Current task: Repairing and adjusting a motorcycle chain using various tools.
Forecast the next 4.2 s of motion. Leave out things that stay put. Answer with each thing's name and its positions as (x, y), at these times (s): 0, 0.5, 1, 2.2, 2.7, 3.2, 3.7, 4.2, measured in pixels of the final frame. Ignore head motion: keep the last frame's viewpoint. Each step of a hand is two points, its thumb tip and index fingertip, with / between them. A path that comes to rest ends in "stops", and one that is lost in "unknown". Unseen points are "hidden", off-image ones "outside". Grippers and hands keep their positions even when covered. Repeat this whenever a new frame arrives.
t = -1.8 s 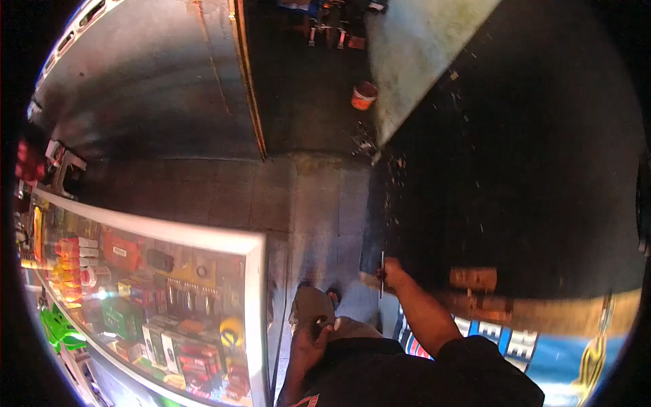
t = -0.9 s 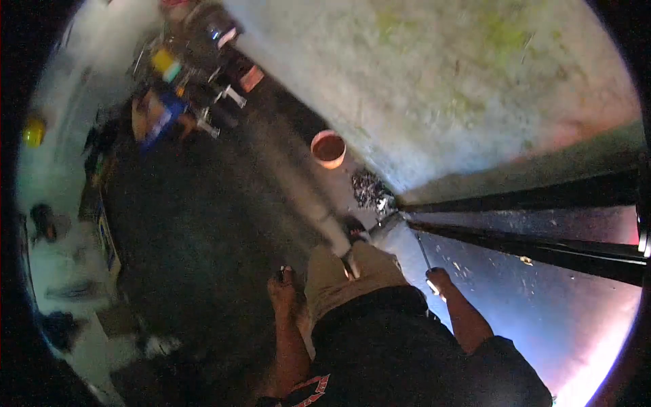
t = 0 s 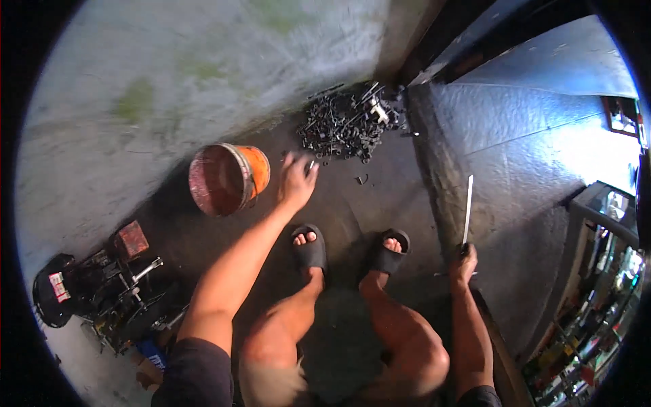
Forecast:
T-handle socket wrench: (466, 234) (427, 208) stops
small dark metal fitting with a shiny end: (310, 165) (298, 139) (273, 175) (306, 160) (306, 183) (289, 217) (302, 220) (299, 218)
pile of loose nuts, bolts and springs: (346, 124) (346, 124) (311, 138) (320, 146) (321, 141) (319, 146) stops
left hand: (287, 173)/(279, 167) (301, 146)/(297, 129) (280, 177)/(274, 161) (310, 170)/(310, 156) (309, 186)/(306, 178) (292, 215)/(294, 223) (305, 217)/(308, 223) (307, 220)/(309, 224)
right hand: (433, 246)/(434, 248) (387, 162)/(394, 144) (331, 131)/(335, 112) (348, 199)/(347, 181) (333, 179)/(333, 153) (322, 207)/(323, 188) (314, 228)/(312, 215) (314, 225)/(311, 215)

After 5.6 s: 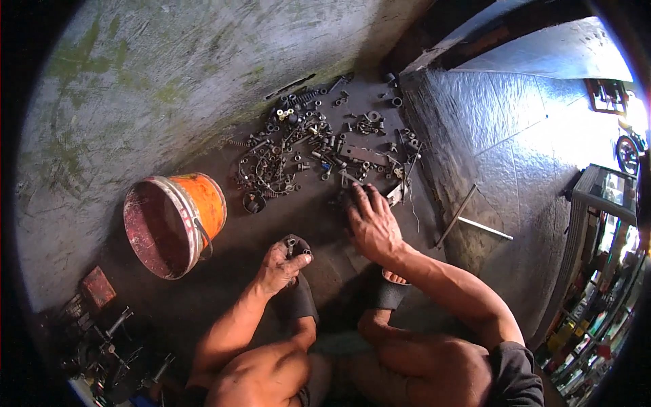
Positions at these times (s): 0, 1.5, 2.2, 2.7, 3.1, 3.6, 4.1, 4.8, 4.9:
small dark metal fitting with a shiny end: (294, 246) (292, 233) (315, 215) (302, 223) (293, 205) (233, 188) (233, 180) (228, 180) (227, 181)
flat rusty metal bar: (363, 156) (363, 156) (363, 156) (363, 156) hidden hidden hidden (399, 197) (399, 197)
left hand: (309, 257)/(305, 253) (296, 237)/(291, 228) (312, 221)/(309, 210) (304, 227)/(299, 217) (293, 210)/(288, 199) (236, 185)/(227, 181) (240, 180)/(230, 179) (234, 179)/(225, 177) (235, 179)/(225, 176)
right hand: (353, 225)/(350, 197) (387, 192)/(384, 180) (385, 193)/(385, 182) (381, 177)/(375, 157) (379, 191)/(375, 174) (373, 197)/(371, 178) (362, 201)/(362, 185) (354, 214)/(351, 199) (365, 214)/(364, 200)

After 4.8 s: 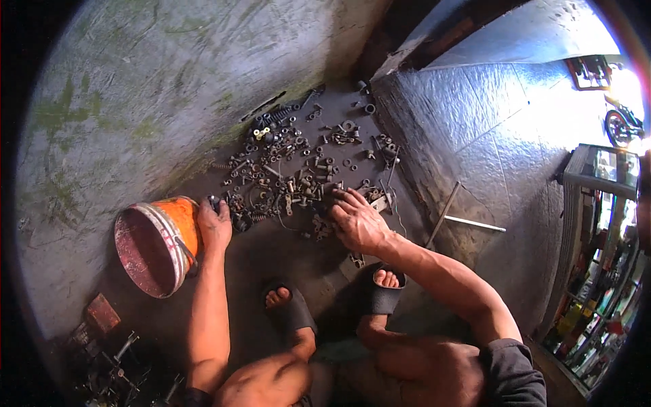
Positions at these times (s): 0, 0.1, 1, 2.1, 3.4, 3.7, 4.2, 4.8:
small dark metal fitting with a shiny end: (215, 202) (213, 204) (217, 205) hidden hidden (295, 181) (332, 222) (242, 231)
flat rusty metal bar: (378, 205) (379, 204) (344, 209) (344, 209) (344, 209) (344, 209) (350, 209) (269, 210)
pale metal latch bracket: (369, 240) (369, 240) (369, 240) (369, 240) (369, 240) (369, 240) (373, 243) (300, 251)
left hand: (220, 201)/(212, 200) (220, 202)/(211, 199) (222, 203)/(212, 201) (299, 187)/(291, 151) (317, 188)/(322, 173) (295, 184)/(295, 168) (333, 228)/(327, 220) (252, 230)/(249, 230)
right hand: (337, 225)/(332, 211) (348, 224)/(346, 210) (395, 158)/(398, 147) (394, 174)/(398, 168) (398, 192)/(400, 192) (386, 234)/(389, 228) (355, 258)/(356, 246) (326, 305)/(323, 295)

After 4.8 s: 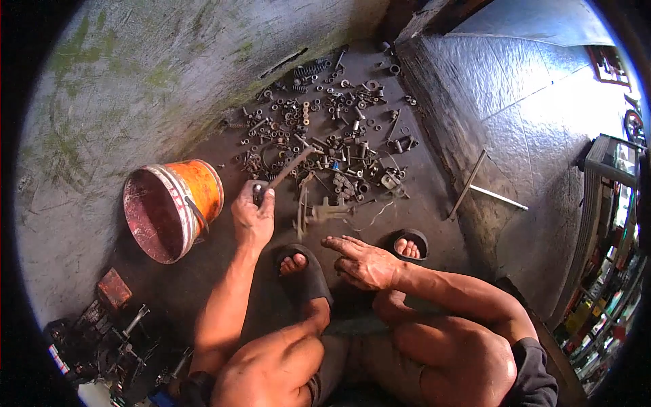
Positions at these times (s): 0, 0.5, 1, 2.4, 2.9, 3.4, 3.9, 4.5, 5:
small dark metal fitting with a shiny end: (258, 191) (248, 193) (238, 186) (263, 214) (287, 175) (274, 191) (284, 176) (287, 169) (303, 210)
flat rusty metal bar: (288, 169) (279, 169) (265, 160) hidden hidden hidden hidden hidden hidden
left hand: (269, 190)/(266, 191) (258, 190)/(255, 190) (251, 185)/(250, 186) (263, 214)/(261, 207) (283, 184)/(281, 166) (277, 191)/(274, 184) (284, 178)/(277, 172) (288, 171)/(286, 165) (320, 213)/(320, 212)
right hand: (344, 273)/(341, 262) (404, 205)/(410, 195) (430, 193)/(429, 193) (408, 198)/(407, 199) (407, 199)/(407, 200) (404, 199)/(402, 203) (406, 208)/(404, 209) (396, 213)/(395, 213) (361, 224)/(353, 223)

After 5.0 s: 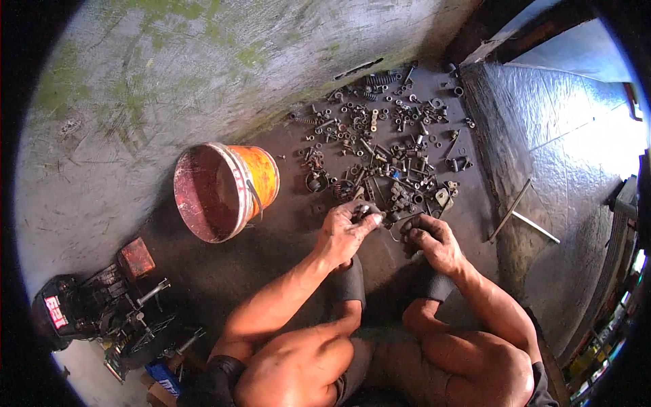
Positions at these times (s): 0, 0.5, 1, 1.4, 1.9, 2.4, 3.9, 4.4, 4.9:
small dark metal fitting with a shiny end: (361, 212) (374, 223) (364, 222) (367, 222) (365, 198) (404, 138) (357, 135) (377, 150) (396, 204)
thin metal ring washer: (409, 233) (399, 231) (398, 234) (399, 237) (406, 231) (421, 238) (422, 232) (430, 219) (419, 218)
left hand: (377, 216)/(377, 216) (386, 231)/(389, 227) (380, 234)/(382, 228) (382, 233)/(383, 225) (374, 204)/(370, 200) (398, 141)/(402, 129) (358, 138)/(354, 130) (385, 160)/(380, 159) (410, 218)/(411, 217)
right hand: (413, 233)/(405, 231) (401, 229)/(400, 232) (403, 233)/(401, 238) (400, 236)/(399, 235) (407, 231)/(404, 235) (421, 238)/(418, 242) (422, 231)/(422, 236) (431, 218)/(430, 218) (423, 219)/(422, 221)

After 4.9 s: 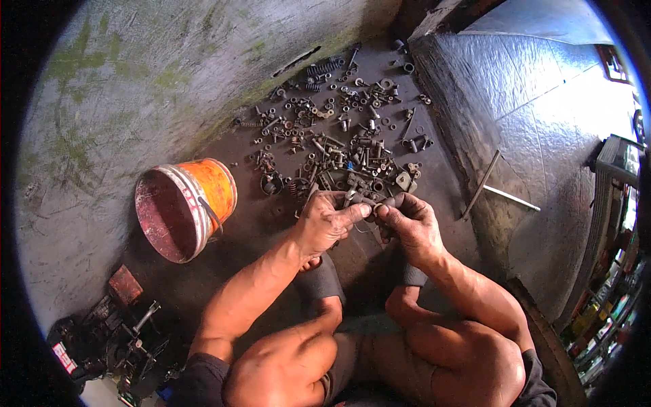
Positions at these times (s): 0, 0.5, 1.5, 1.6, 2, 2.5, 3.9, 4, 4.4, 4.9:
small dark metal fitting with a shiny end: (351, 198) (336, 224) (338, 230) (337, 230) (307, 199) (282, 190) (277, 177) (270, 172) (302, 136) (302, 134)
thin metal ring washer: (377, 210) (365, 232) (362, 242) (361, 243) (366, 237) (368, 237) (371, 234) (371, 234) (373, 235) (372, 229)
left hand: (367, 212)/(369, 210) (356, 233)/(360, 234) (352, 240)/(353, 244) (351, 239)/(353, 245) (318, 201)/(315, 202) (283, 190)/(279, 185) (279, 174)/(277, 169) (273, 168)/(270, 164) (302, 141)/(299, 131) (306, 141)/(302, 135)
right hand: (381, 210)/(382, 212) (366, 232)/(370, 232) (363, 242)/(365, 242) (363, 244)/(365, 243) (365, 238)/(370, 237) (369, 238)/(373, 238) (370, 233)/(375, 234) (370, 233)/(375, 234) (374, 236)/(377, 236) (372, 228)/(377, 229)

